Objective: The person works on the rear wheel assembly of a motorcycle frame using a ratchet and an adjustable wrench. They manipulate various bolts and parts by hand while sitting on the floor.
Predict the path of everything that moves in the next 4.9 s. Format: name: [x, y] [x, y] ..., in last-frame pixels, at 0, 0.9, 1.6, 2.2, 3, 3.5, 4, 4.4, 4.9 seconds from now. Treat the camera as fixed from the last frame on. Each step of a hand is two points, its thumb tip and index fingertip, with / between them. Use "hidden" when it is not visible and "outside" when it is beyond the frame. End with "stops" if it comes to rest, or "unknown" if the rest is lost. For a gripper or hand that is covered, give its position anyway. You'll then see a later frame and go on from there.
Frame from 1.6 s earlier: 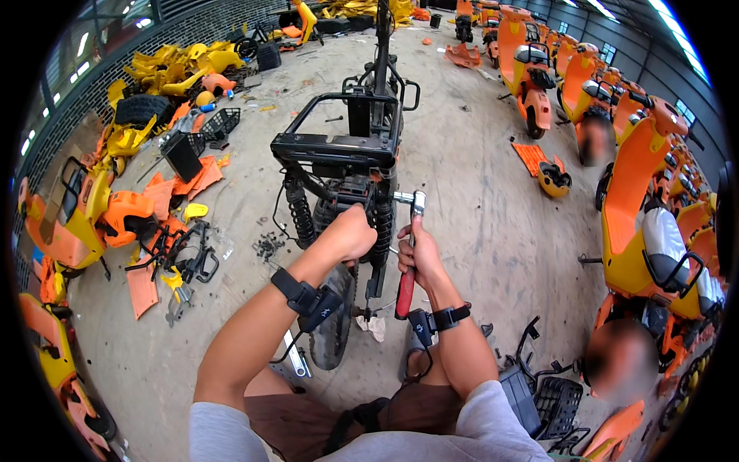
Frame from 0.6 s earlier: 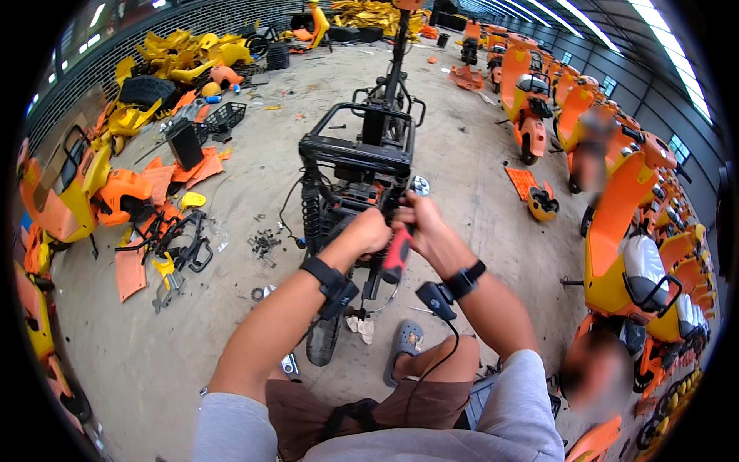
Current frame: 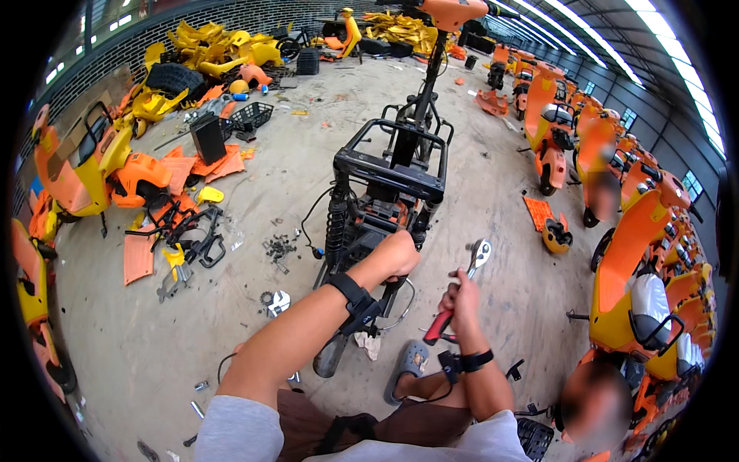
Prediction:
red-handled ratchet wrench: [457, 291] [439, 282] [429, 279] [431, 281] [431, 282] [431, 281] [432, 286] [432, 283] [426, 282]
left hand: [407, 256]/[402, 251] [400, 253]/[398, 246] [401, 253]/[394, 249] [405, 256]/[399, 258] [404, 260]/[399, 262] [405, 251]/[399, 253] [403, 259]/[400, 255] [403, 266]/[394, 238] [401, 262]/[395, 249]
right hand: [467, 264]/[452, 273] [448, 261]/[428, 282] [437, 256]/[417, 275] [425, 263]/[418, 274] [420, 271]/[419, 279] [420, 268]/[418, 271] [421, 287]/[426, 278] [421, 282]/[424, 278] [431, 271]/[413, 272]

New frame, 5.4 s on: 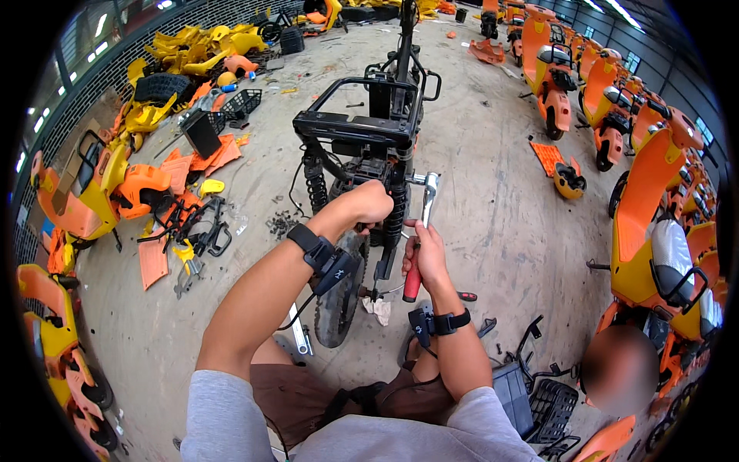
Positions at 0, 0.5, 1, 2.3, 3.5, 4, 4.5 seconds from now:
left hand: [381, 207]/[380, 218] [381, 209]/[377, 224] [378, 212]/[372, 204] stops
right hand: [419, 221]/[405, 223] [407, 223]/[399, 225] [419, 208]/[406, 208] [408, 222]/[410, 219] [441, 187]/[410, 202] [438, 190]/[421, 194] [436, 184]/[418, 205]

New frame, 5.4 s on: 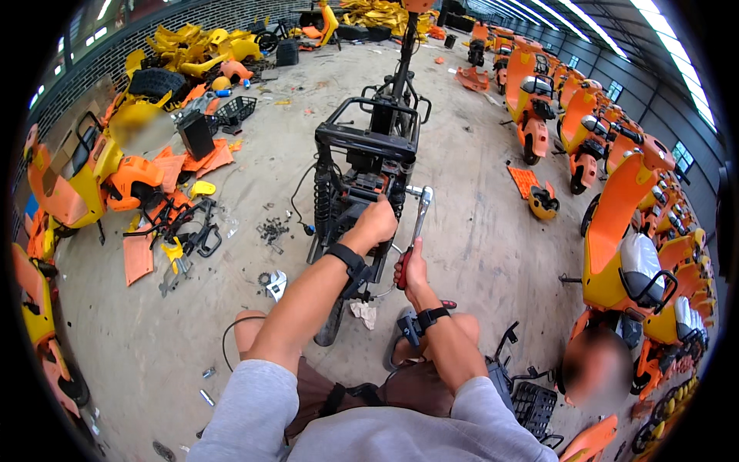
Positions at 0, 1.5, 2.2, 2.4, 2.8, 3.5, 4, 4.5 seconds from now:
black adjustable wrench: [383, 199] hidden hidden [390, 200] [387, 203] [381, 204] [361, 196] [324, 339]
left hand: [389, 218]/[383, 208] [385, 219]/[375, 197] [384, 222]/[379, 208] [391, 219]/[385, 206] [391, 225]/[384, 213] [379, 229]/[375, 213] [364, 211]/[363, 213] [326, 357]/[330, 352]
right hand: [425, 239]/[406, 262] [426, 244]/[411, 264] [428, 245]/[410, 266] [434, 240]/[417, 261] [433, 245]/[418, 263] [428, 252]/[407, 268] [421, 259]/[408, 271] [411, 266]/[411, 272]

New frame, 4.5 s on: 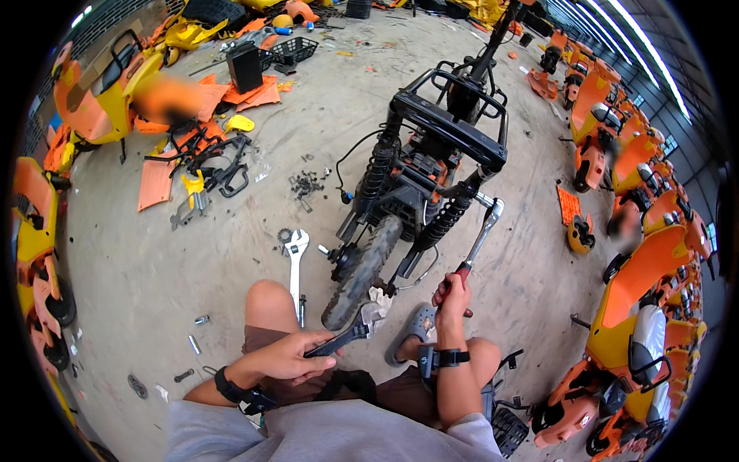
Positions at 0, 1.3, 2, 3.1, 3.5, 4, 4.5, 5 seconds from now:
red-handled ratchet wrench: [470, 256] [226, 254] [230, 258] [259, 264] [252, 257] [256, 260] [264, 269] [286, 278]
black adjustable wrench: [339, 340] [220, 258] [221, 263] [250, 263] [245, 260] [249, 261] [255, 267] [276, 271]
left hand: [337, 361]/[342, 354] [238, 255]/[238, 253] [240, 267]/[239, 265] [267, 270]/[269, 267] [263, 264]/[261, 265] [266, 267]/[263, 266] [272, 272]/[274, 270] [289, 276]/[288, 274]
right hand: [450, 274]/[447, 279] [362, 214]/[381, 216] [363, 193]/[376, 189] [367, 208]/[376, 187] [368, 204]/[378, 193] [372, 203]/[385, 196] [441, 232]/[460, 224] [414, 252]/[421, 250]

